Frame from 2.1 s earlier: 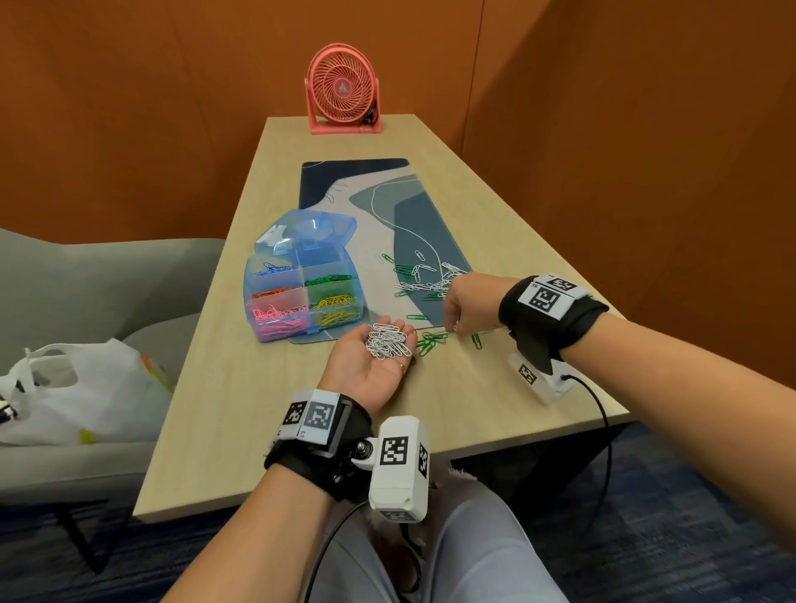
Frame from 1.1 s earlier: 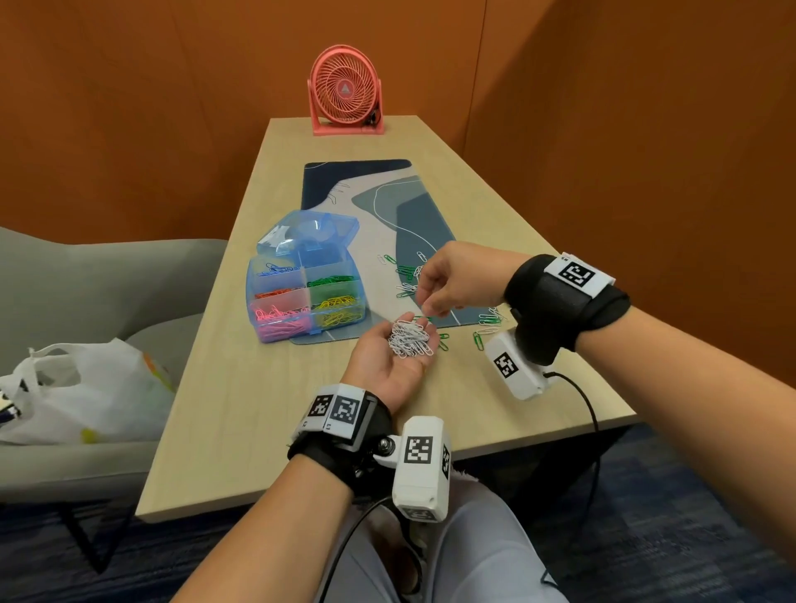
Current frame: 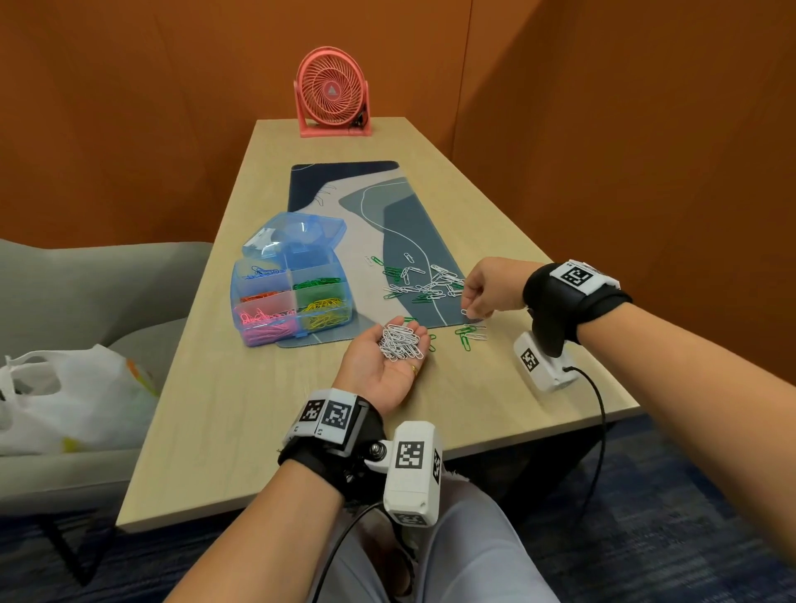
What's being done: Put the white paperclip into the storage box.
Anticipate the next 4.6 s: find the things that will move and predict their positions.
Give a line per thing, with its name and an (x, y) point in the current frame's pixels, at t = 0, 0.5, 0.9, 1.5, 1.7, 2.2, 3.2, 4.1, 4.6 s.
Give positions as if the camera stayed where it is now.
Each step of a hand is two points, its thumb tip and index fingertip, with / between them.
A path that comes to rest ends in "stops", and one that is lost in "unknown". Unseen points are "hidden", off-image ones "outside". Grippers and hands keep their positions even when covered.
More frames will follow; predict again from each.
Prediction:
bunch of white paperclips: (399, 341) (399, 342) (401, 342) (405, 342) (406, 344) (404, 343) (408, 340) (388, 315) (387, 308)
left hand: (388, 327)/(408, 321) (385, 327)/(408, 322) (387, 327)/(409, 321) (389, 326)/(415, 322) (389, 327)/(416, 322) (389, 328)/(415, 323) (396, 325)/(422, 319) (370, 302)/(397, 297) (374, 294)/(398, 289)
right hand: (472, 312)/(469, 314) (483, 334)/(485, 330) (486, 331)/(490, 331) (483, 336)/(489, 334) (481, 339)/(490, 335) (476, 339)/(486, 333) (476, 316)/(474, 304) (470, 310)/(468, 311) (439, 264)/(437, 271)

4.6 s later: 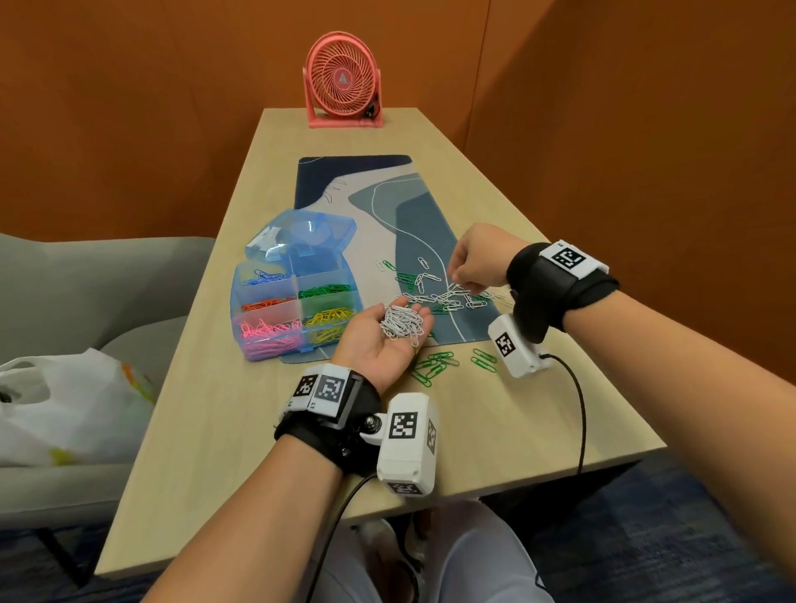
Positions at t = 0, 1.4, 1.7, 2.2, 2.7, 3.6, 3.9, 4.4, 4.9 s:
bunch of white paperclips: (402, 322) (396, 314) (396, 313) (399, 313) (399, 312) (399, 312) (400, 313) (394, 315) (385, 314)
left hand: (387, 307)/(414, 302) (385, 295)/(409, 289) (386, 295)/(416, 285) (385, 296)/(410, 289) (385, 295)/(411, 288) (385, 295)/(409, 288) (384, 295)/(410, 289) (388, 296)/(412, 283) (396, 301)/(421, 283)
right hand: (458, 274)/(456, 281) (446, 280)/(444, 279) (406, 289)/(397, 289) (452, 312)/(441, 293) (453, 303)/(454, 302) (458, 310)/(455, 304) (455, 299)/(454, 292) (394, 297)/(389, 291) (404, 331)/(405, 319)

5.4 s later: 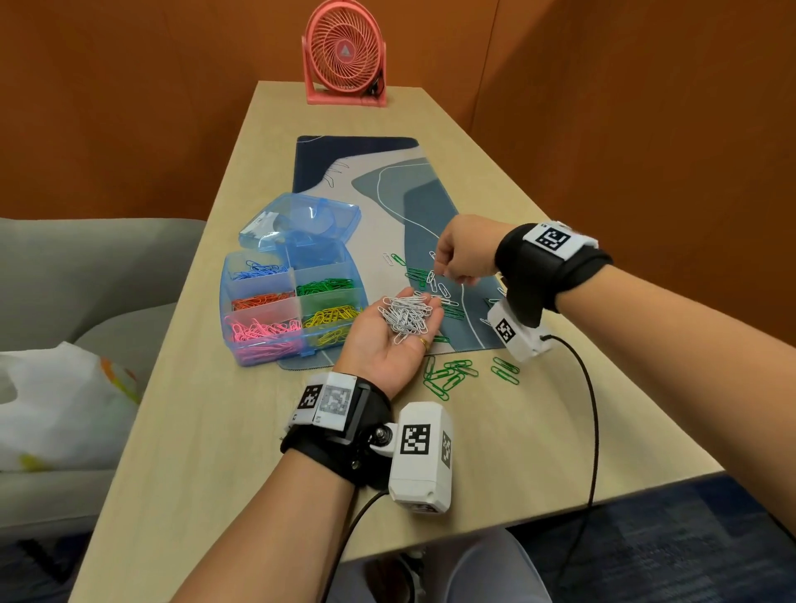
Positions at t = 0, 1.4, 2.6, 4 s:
right hand: (452, 271)/(440, 277) (427, 283)/(425, 281) (422, 280)/(445, 275) (399, 254)/(397, 257)

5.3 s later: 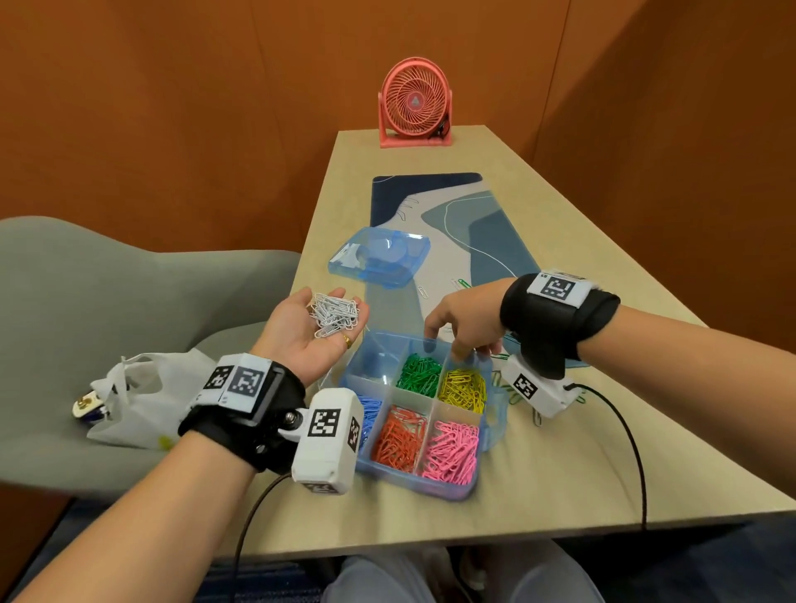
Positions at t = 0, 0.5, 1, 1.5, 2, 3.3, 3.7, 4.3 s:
bunch of white paperclips: (333, 315) (354, 325) (366, 333) (378, 321) stops
blue compartment storage box: (417, 410) (419, 411) (419, 410) (413, 408) (415, 411) (412, 367) (414, 368) (408, 347)
left hand: (314, 285)/(349, 287) (349, 297)/(366, 303) (374, 296)/(386, 307) (374, 302)/(379, 310) (346, 372)/(343, 365) (349, 336)/(346, 342) (348, 338)/(354, 325) (346, 321)/(351, 316)
right hand: (455, 353)/(429, 349) (452, 354)/(428, 348) (452, 353)/(428, 348) (443, 315)/(428, 325) (410, 332)/(412, 334) (417, 296)/(411, 296) (441, 277)/(421, 285) (468, 264)/(469, 272)

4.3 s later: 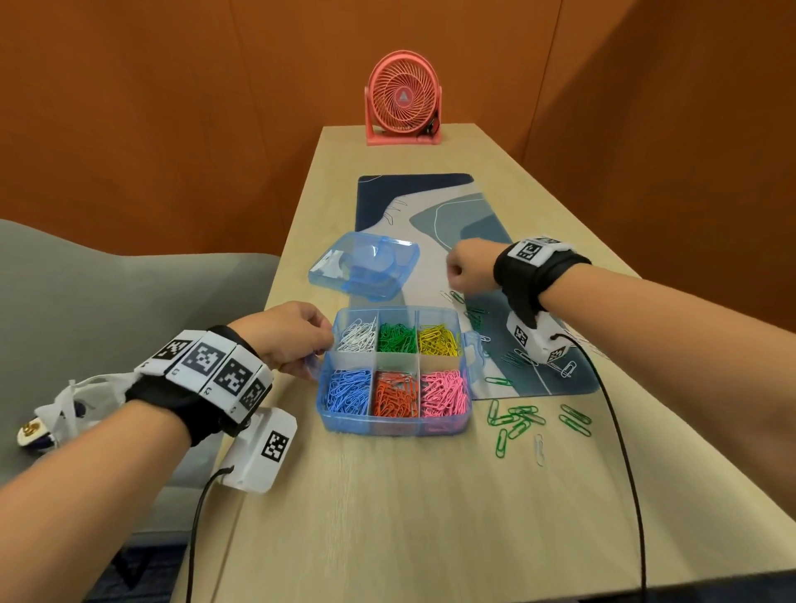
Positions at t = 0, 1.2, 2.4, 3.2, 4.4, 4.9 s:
blue compartment storage box: (396, 369) (396, 349) stops
small bunch of white paperclips: hidden hidden (500, 359) (500, 429) (493, 425) (476, 421)
left hand: (326, 342)/(331, 336) (331, 324)/(330, 315) (474, 332)/(515, 336) (502, 404)/(522, 384) (490, 387)/(522, 382) (472, 383)/(495, 379)
right hand: (460, 276)/(462, 284) (473, 307)/(472, 308) (520, 314)/(511, 311) (552, 360)/(543, 362) (560, 361)/(550, 363) (526, 356)/(540, 356)

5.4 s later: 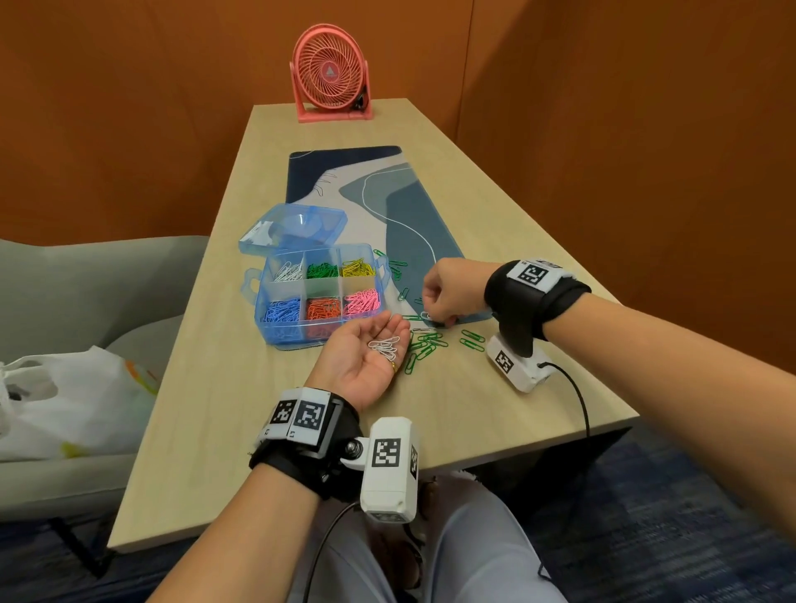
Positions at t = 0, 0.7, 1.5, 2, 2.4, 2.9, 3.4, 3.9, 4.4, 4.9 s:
small bunch of white paperclips: (384, 347) (385, 347) (413, 333) (414, 331) (414, 333) (412, 335) (426, 330) (421, 333) (410, 321) (305, 296)
left hand: (380, 320)/(397, 314) (380, 320)/(398, 314) (408, 313)/(431, 303) (412, 311)/(433, 304) (411, 311)/(433, 304) (410, 313)/(431, 306) (417, 314)/(443, 308) (420, 318)/(437, 308) (397, 301)/(426, 292) (305, 284)/(317, 271)
right hand: (433, 311)/(433, 316) (428, 321)/(432, 326) (488, 275)/(484, 272) (472, 281)/(483, 278) (503, 293)/(504, 287) (497, 302)/(498, 297) (459, 286)/(449, 286) (510, 309)/(512, 304) (403, 302)/(404, 302) (370, 286)/(386, 291)

